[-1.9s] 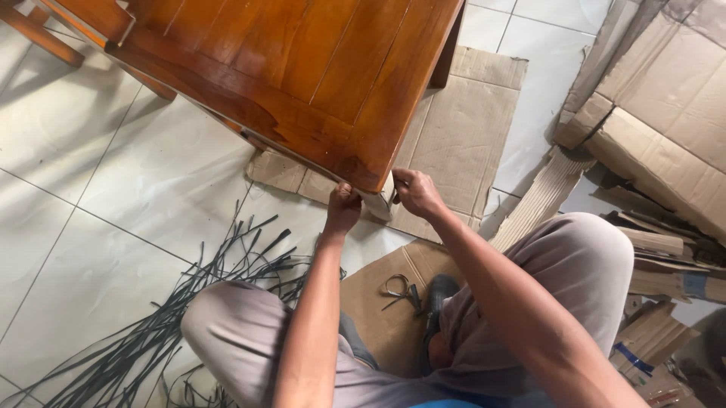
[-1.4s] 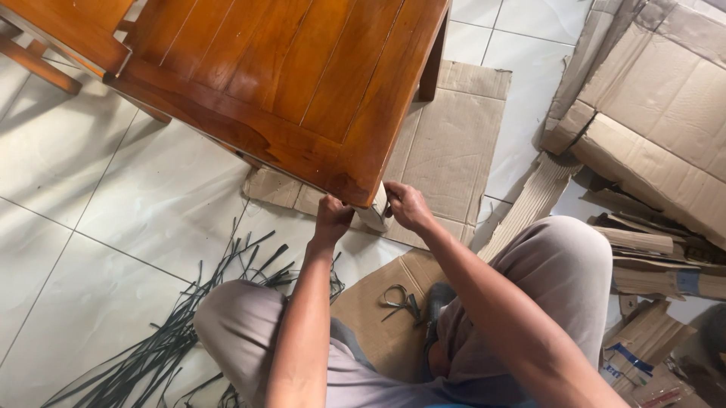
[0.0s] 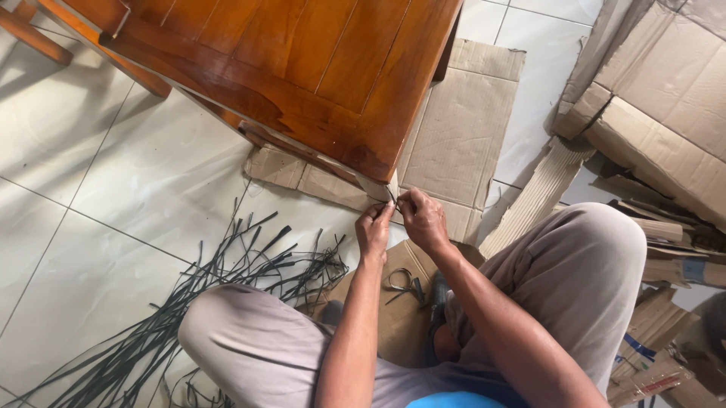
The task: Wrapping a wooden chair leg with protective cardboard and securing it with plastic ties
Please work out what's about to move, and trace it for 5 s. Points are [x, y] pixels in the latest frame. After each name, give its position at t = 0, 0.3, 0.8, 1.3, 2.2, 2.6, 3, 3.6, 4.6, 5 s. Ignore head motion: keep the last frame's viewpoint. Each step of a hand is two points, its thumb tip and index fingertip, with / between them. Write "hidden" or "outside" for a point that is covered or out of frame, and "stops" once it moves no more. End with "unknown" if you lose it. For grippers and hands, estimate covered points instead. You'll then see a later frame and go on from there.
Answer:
left hand: [395, 201]/[393, 206] [399, 201]/[399, 204] [398, 203]/[395, 205] [397, 206]/[395, 206] [396, 213]/[394, 210] [382, 211]/[381, 212] [385, 206]/[384, 207] [382, 206]/[375, 204] [375, 200]/[378, 202] [400, 216]/[403, 219]
right hand: [400, 205]/[398, 200] [402, 214]/[400, 211] [402, 217]/[401, 202] [402, 214]/[401, 206] [402, 208]/[398, 201] [397, 215]/[388, 206] [391, 209]/[389, 207] [391, 209]/[388, 206] [410, 191]/[413, 191] [405, 189]/[408, 189]

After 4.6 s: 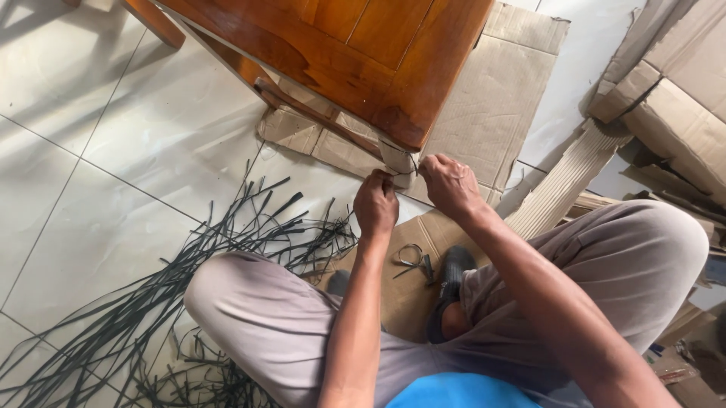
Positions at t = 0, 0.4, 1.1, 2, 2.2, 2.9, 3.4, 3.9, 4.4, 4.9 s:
left hand: [388, 179]/[391, 180] [413, 196]/[416, 199] [383, 185]/[387, 186] [399, 192]/[400, 191] [402, 188]/[404, 190] [399, 177]/[397, 181] stops
right hand: [425, 170]/[427, 171] [419, 169]/[422, 168] [419, 177]/[420, 176] [403, 185]/[400, 180] stops

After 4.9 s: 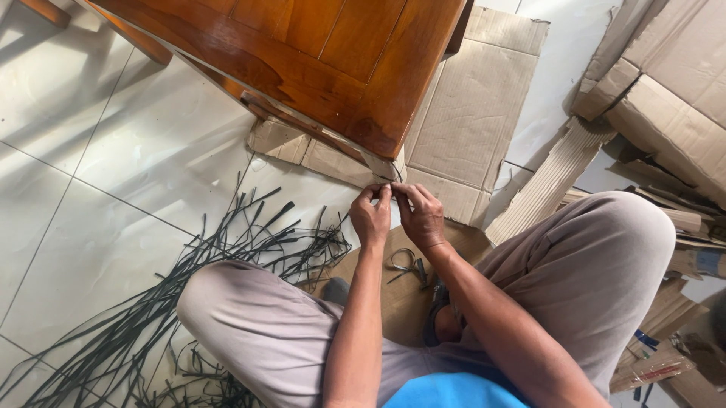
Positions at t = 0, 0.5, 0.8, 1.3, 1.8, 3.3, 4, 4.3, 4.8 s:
left hand: [388, 188]/[387, 189] [387, 205]/[391, 188] [388, 206]/[392, 189] [390, 194]/[391, 185] [390, 187]/[391, 185] [388, 183]/[392, 188] [387, 206]/[383, 207] [386, 231]/[384, 228] [352, 249]/[346, 241]
right hand: [398, 192]/[392, 188] [394, 188]/[391, 181] [393, 185]/[391, 184] [396, 183]/[393, 189] [394, 181]/[393, 186] [394, 203]/[394, 197] [399, 223]/[398, 224] [399, 234]/[398, 236] [387, 255]/[387, 252]

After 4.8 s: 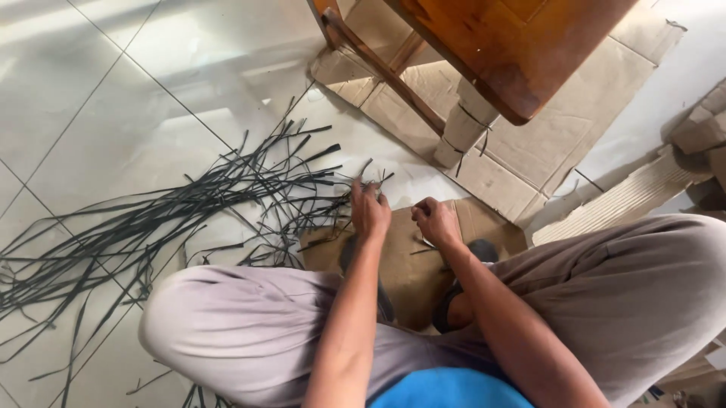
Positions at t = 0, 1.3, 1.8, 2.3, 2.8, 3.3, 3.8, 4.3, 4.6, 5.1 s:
black plastic tie: [372, 185] [402, 153] [525, 168] [459, 172] [455, 176] [451, 180] [443, 179] stops
left hand: [382, 197]/[378, 187] [373, 122]/[374, 117] [406, 141]/[406, 139] [431, 136]/[438, 131] [413, 139]/[416, 140] [418, 159]/[414, 158] [437, 176]/[437, 178] [446, 189]/[444, 187] [444, 193]/[442, 189] [437, 199]/[441, 194]
right hand: [415, 213]/[415, 211] [422, 164]/[417, 169] [533, 174]/[530, 180] [488, 127]/[482, 131] [472, 125]/[469, 129] [467, 146]/[465, 149] [453, 181]/[450, 181] [432, 214]/[432, 212] [452, 188]/[453, 181] [444, 184]/[445, 183]

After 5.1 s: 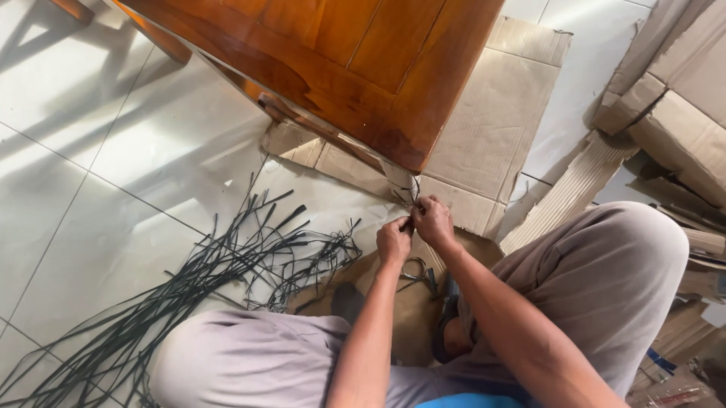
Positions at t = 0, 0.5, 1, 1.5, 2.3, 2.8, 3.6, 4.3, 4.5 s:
black plastic tie: [412, 207] [409, 200] [407, 203] [408, 198] [409, 190] [411, 193] [415, 202] stops
left hand: [410, 225]/[413, 219] [404, 215]/[403, 215] [399, 201]/[401, 203] [402, 198]/[406, 201] [394, 197]/[393, 197] [393, 207]/[391, 209] [418, 211]/[416, 209] [414, 214]/[414, 209] [414, 215]/[415, 209]
right hand: [413, 209]/[415, 207] [414, 204]/[415, 206] [408, 206]/[412, 209] [412, 203]/[410, 200] [430, 189]/[430, 188] [433, 194]/[431, 191] [420, 212]/[417, 204] [414, 204]/[414, 201] [417, 203]/[415, 201]

